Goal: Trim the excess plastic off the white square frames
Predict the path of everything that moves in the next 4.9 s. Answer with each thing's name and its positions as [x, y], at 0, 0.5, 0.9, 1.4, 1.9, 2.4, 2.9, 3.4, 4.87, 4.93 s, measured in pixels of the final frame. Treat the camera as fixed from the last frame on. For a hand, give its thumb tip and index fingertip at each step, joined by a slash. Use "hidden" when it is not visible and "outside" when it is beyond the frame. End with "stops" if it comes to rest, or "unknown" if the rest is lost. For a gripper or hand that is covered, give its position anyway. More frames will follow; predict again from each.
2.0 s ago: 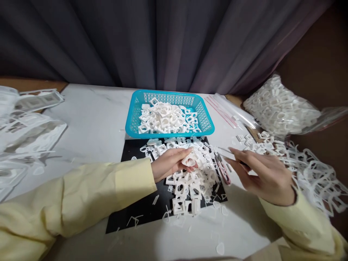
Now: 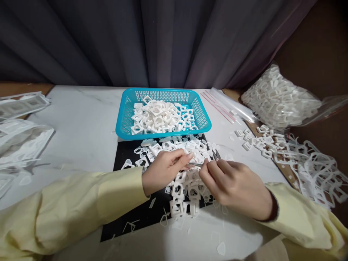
black-handled metal tweezers: [199, 165] [215, 167] [211, 164] [212, 176] [212, 178] [211, 179] [204, 174] [220, 149] [205, 152] [204, 153]
white square plastic frame: [192, 159] [189, 160] [191, 163] [182, 158] [186, 155] [186, 155] [185, 156] [174, 149] hidden hidden
left hand: [194, 157]/[184, 169] [196, 161]/[180, 169] [196, 162]/[188, 177] [190, 149]/[193, 162] [187, 153]/[189, 162] [185, 153]/[188, 161] [187, 161]/[182, 171] [177, 157]/[166, 164] unknown
right hand: [208, 173]/[206, 172] [228, 167]/[220, 167] [220, 169]/[213, 166] [204, 177]/[213, 183] unknown

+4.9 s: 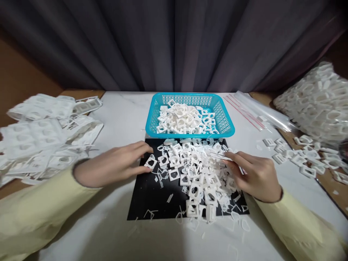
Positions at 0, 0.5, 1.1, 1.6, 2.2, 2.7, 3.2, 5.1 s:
black-handled metal tweezers: [225, 157] [207, 175] [229, 170] [250, 152] [239, 153] [233, 149] [232, 147] [206, 160]
loose pile of white plastic frames: [199, 174] [197, 173] [203, 174] [205, 173] [212, 175] [206, 173] [197, 171] [199, 184]
left hand: [149, 167]/[153, 155] [172, 190]/[185, 175] [181, 188]/[191, 183] [190, 208]/[194, 201] [192, 195]/[201, 174] [189, 177]/[187, 171] [166, 158]/[167, 156] unknown
right hand: [227, 162]/[225, 158] [214, 182]/[209, 177] [230, 175]/[227, 175] [243, 153]/[242, 155] [236, 153]/[235, 160] [235, 152]/[234, 163] [235, 150]/[230, 160] [213, 163]/[210, 165]

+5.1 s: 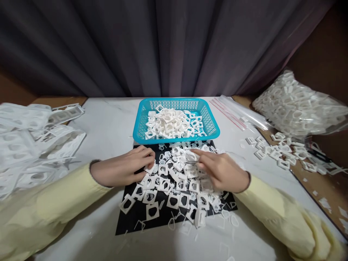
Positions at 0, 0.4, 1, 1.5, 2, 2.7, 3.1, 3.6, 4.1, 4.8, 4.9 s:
black-handled metal tweezers: [195, 162] [180, 162] [192, 157] [206, 169] [205, 167] [218, 161] [206, 169] [203, 169] [206, 157] [215, 156] [207, 161]
white square plastic frame: [152, 169] [152, 169] [149, 164] [192, 164] [190, 163] [190, 160] [193, 166] [192, 166] [188, 158] [189, 159] [190, 160]
right hand: [201, 165]/[199, 167] [182, 165]/[183, 167] [189, 162]/[191, 163] [208, 171]/[211, 175] [211, 170]/[215, 179] [221, 163]/[223, 168] [211, 170]/[216, 178] [211, 173]/[212, 177] [217, 164]/[215, 167] [216, 160]/[219, 163] [214, 164]/[214, 164]

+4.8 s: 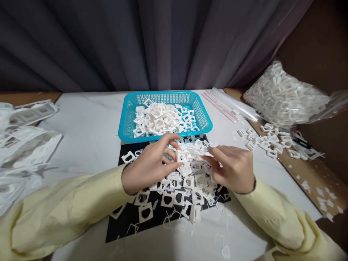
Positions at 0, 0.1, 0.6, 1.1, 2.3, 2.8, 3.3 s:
black-handled metal tweezers: [208, 151] [200, 157] [195, 160] [197, 157] [192, 162] [191, 163] [184, 175]
left hand: [182, 162]/[182, 141] [183, 164]/[184, 143] [186, 162]/[184, 148] [183, 162]/[185, 161] [180, 162]/[184, 153] [178, 164]/[187, 141] [168, 154]/[192, 138]
right hand: [209, 155]/[212, 158] [207, 159]/[207, 159] [203, 161]/[201, 162] [208, 160]/[203, 163] [200, 165]/[198, 165] [201, 165]/[198, 166] [194, 176]/[193, 178]

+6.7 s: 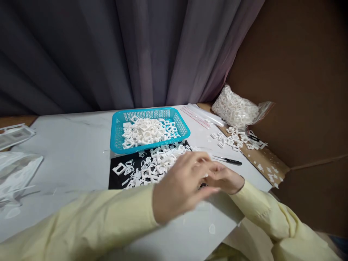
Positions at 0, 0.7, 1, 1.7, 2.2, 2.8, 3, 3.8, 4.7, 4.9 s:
black-handled metal tweezers: [228, 160] [228, 160] [228, 160] [228, 160] [225, 159] [223, 158] [220, 154] hidden [186, 159] [186, 158]
white square plastic frame: [206, 176] [182, 164] [182, 167] [185, 165] [183, 166] [178, 157] [178, 158] [174, 155] [174, 159] [173, 158]
left hand: [224, 200]/[224, 177] [183, 171]/[186, 157] [184, 177]/[185, 163] [185, 173]/[190, 165] [183, 166]/[187, 158] [178, 154]/[180, 152] [178, 153]/[174, 157] [172, 153]/[180, 151] [174, 160]/[178, 153] [174, 159]/[177, 153]

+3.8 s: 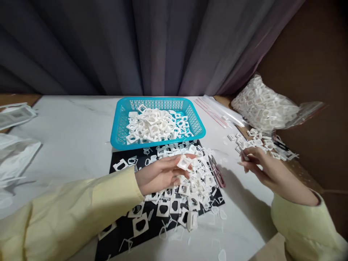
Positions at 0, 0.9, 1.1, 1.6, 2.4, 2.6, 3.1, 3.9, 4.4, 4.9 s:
black-handled metal tweezers: hidden [200, 170] [200, 169] [197, 165] [205, 170] [213, 166] [213, 163] [198, 170] [196, 167] [198, 171]
white square plastic frame: [184, 162] [184, 168] [184, 167] [184, 165] [187, 166] [185, 165] [186, 165] [188, 172] [186, 167] [185, 167]
left hand: [182, 160]/[193, 158] [184, 170]/[190, 160] [185, 169]/[188, 160] [186, 161]/[185, 162] [188, 171]/[190, 162] [188, 171]/[190, 161] [187, 169]/[186, 161] [190, 172]/[182, 172] [188, 166]/[185, 169] [185, 163]/[183, 168]

